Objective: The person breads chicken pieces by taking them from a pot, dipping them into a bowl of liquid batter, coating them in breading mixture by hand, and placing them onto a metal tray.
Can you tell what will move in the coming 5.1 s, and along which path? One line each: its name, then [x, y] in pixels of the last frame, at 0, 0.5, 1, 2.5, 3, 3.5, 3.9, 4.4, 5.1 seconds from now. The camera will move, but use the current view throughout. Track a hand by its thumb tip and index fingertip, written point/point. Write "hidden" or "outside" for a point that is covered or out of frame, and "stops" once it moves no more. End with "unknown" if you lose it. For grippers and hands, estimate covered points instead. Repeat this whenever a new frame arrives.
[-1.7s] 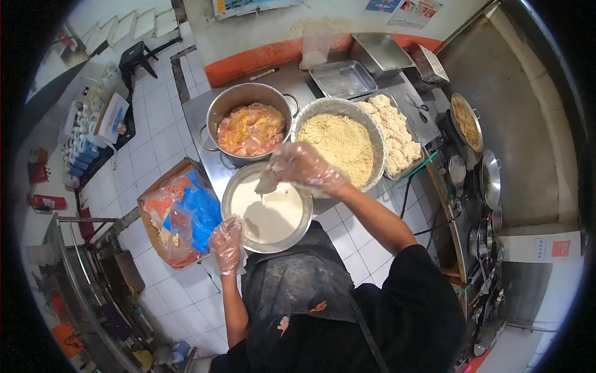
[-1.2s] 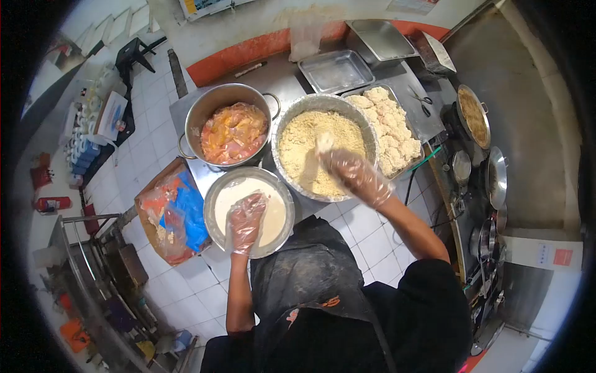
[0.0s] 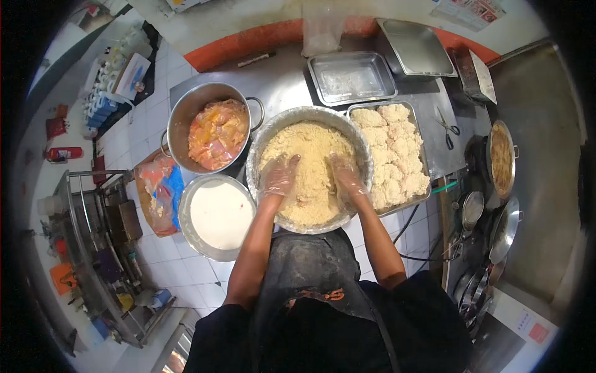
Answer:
left hand: [297, 157]/[286, 158] [285, 167]/[278, 164] [237, 188]/[244, 172] [279, 183]/[272, 176] [308, 198]/[288, 176] [284, 173]/[271, 168] [265, 183]/[256, 171] [300, 174]/[275, 157] [307, 169]/[305, 155]
right hand: [331, 161]/[331, 161] [326, 158]/[328, 150] [285, 166]/[279, 169] [320, 182]/[313, 166] [319, 182]/[334, 163] [320, 171]/[320, 152] [275, 142]/[264, 152] [331, 125]/[303, 123] [335, 157]/[322, 154]

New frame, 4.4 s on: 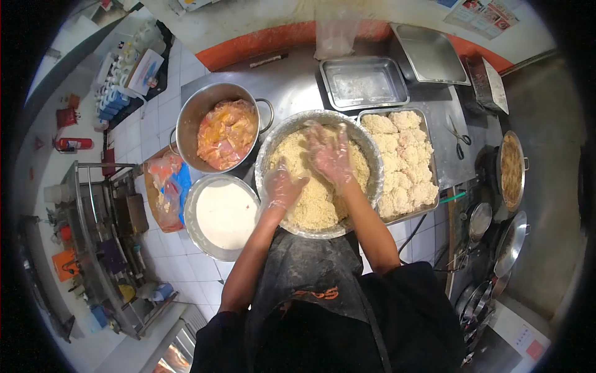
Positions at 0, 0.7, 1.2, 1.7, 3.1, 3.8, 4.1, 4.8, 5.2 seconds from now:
chicken piece: hidden [316, 175] [386, 150] [392, 127] hidden hidden hidden hidden hidden
chicken piece: hidden hidden hidden hidden hidden [169, 201] [199, 213] [210, 217] [216, 211]
left hand: [307, 179]/[283, 160] [313, 175]/[312, 160] [303, 187]/[298, 177] [304, 188]/[298, 179] [209, 250]/[205, 236] [171, 216]/[176, 199] [198, 222]/[198, 211] [196, 216]/[200, 211] [202, 211]/[205, 207]
right hand: [341, 130]/[312, 127] [343, 164]/[330, 159] [396, 145]/[398, 126] [389, 121]/[392, 111] [220, 113]/[226, 109] [167, 212]/[171, 187] [204, 218]/[210, 207] [220, 219]/[223, 215] [226, 213]/[230, 210]

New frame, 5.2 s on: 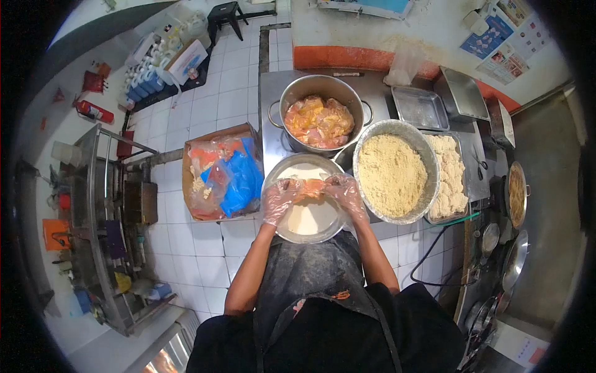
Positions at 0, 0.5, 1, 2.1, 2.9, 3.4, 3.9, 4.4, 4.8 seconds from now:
chicken piece: [311, 187] [300, 190] [315, 208] [305, 174] [302, 176] [311, 182] [312, 188] [319, 193] [398, 152]
left hand: [296, 185]/[293, 183] [282, 188]/[280, 186] [270, 186]/[266, 181] [271, 189]/[267, 184] [272, 190]/[267, 184] [269, 192]/[265, 188] [272, 199]/[267, 194] [273, 201]/[268, 196] [305, 195]/[299, 188]
right hand: [326, 189]/[328, 187] [315, 187]/[320, 184] [310, 205]/[307, 199] [318, 173]/[318, 160] [310, 180]/[309, 170] [315, 187]/[315, 176] [315, 196]/[317, 185] [327, 195]/[329, 183] [407, 169]/[410, 154]

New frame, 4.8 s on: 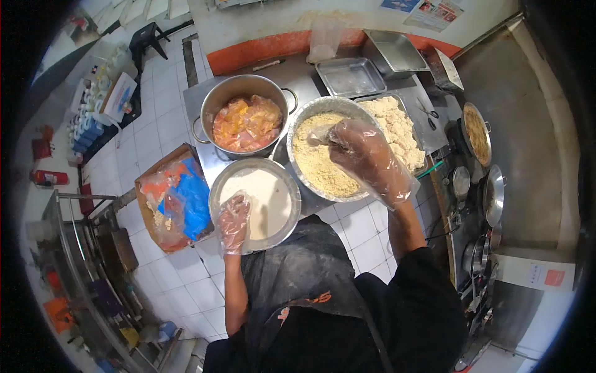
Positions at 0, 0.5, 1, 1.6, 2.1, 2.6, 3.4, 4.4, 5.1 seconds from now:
chicken piece: [319, 136] [330, 153] [330, 153] hidden hidden hidden hidden hidden hidden
left hand: [247, 203]/[241, 197] [325, 159]/[314, 151] [313, 130]/[301, 132] [322, 133]/[314, 129] [300, 140]/[299, 124] [286, 141]/[276, 139] [324, 155]/[310, 151] [343, 172]/[325, 159] [321, 183]/[320, 165]
right hand: [332, 152]/[329, 137] [365, 163]/[365, 155] [357, 140]/[352, 135] [360, 135]/[355, 144] [316, 113]/[306, 127] [318, 131]/[300, 145] [333, 154]/[322, 149] [352, 164]/[352, 150] [315, 119]/[316, 118]

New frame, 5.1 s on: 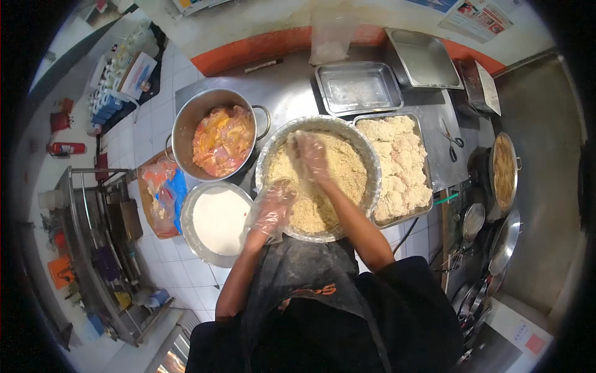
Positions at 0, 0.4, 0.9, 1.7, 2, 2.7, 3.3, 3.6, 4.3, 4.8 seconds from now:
chicken piece: hidden hidden hidden [332, 170] [406, 151] [396, 150] hidden hidden hidden hidden
chicken piece: hidden hidden hidden hidden hidden hidden hidden hidden [197, 125] [177, 199]
left hand: [290, 215]/[292, 196] [288, 192]/[278, 175] [315, 168]/[301, 152] [306, 181]/[294, 166] [294, 193]/[283, 177] [297, 188]/[284, 178] [296, 225]/[297, 203] [236, 250]/[234, 230] [190, 236]/[186, 219] [179, 213]/[175, 195]
right hand: [293, 144]/[297, 140] [317, 126]/[303, 128] [382, 145]/[354, 133] [329, 168]/[330, 157] [409, 145]/[413, 140] [392, 147]/[394, 137] [248, 141]/[245, 128] [209, 123]/[208, 123] [199, 117]/[204, 113] [180, 206]/[176, 187]

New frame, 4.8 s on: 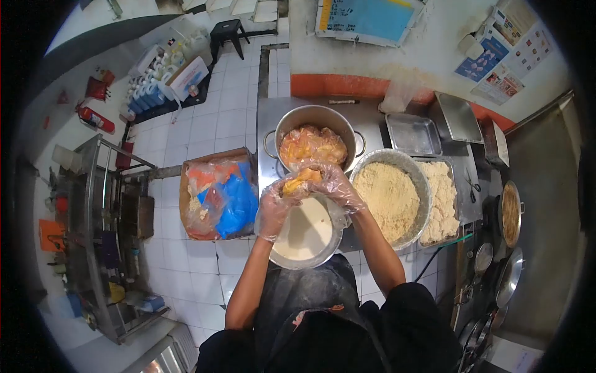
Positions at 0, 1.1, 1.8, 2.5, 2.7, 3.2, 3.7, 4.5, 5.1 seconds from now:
chicken piece: [301, 182] [301, 218] [299, 223] [300, 221] [305, 224] [303, 219] [302, 225] [301, 213] [302, 219]
left hand: [300, 194]/[293, 179] [294, 224]/[292, 213] [296, 226]/[294, 213] [291, 215]/[294, 209] [292, 221]/[295, 219] [266, 215]/[265, 208] [255, 224]/[254, 217] [257, 230]/[255, 222] [259, 234]/[258, 225]
right hand: [306, 188]/[303, 171] [306, 222]/[309, 205] [320, 223]/[320, 220] [312, 226]/[318, 220] [313, 226]/[319, 224] [306, 228]/[306, 219] [308, 233]/[309, 226] [305, 215]/[309, 205] [301, 225]/[305, 214]

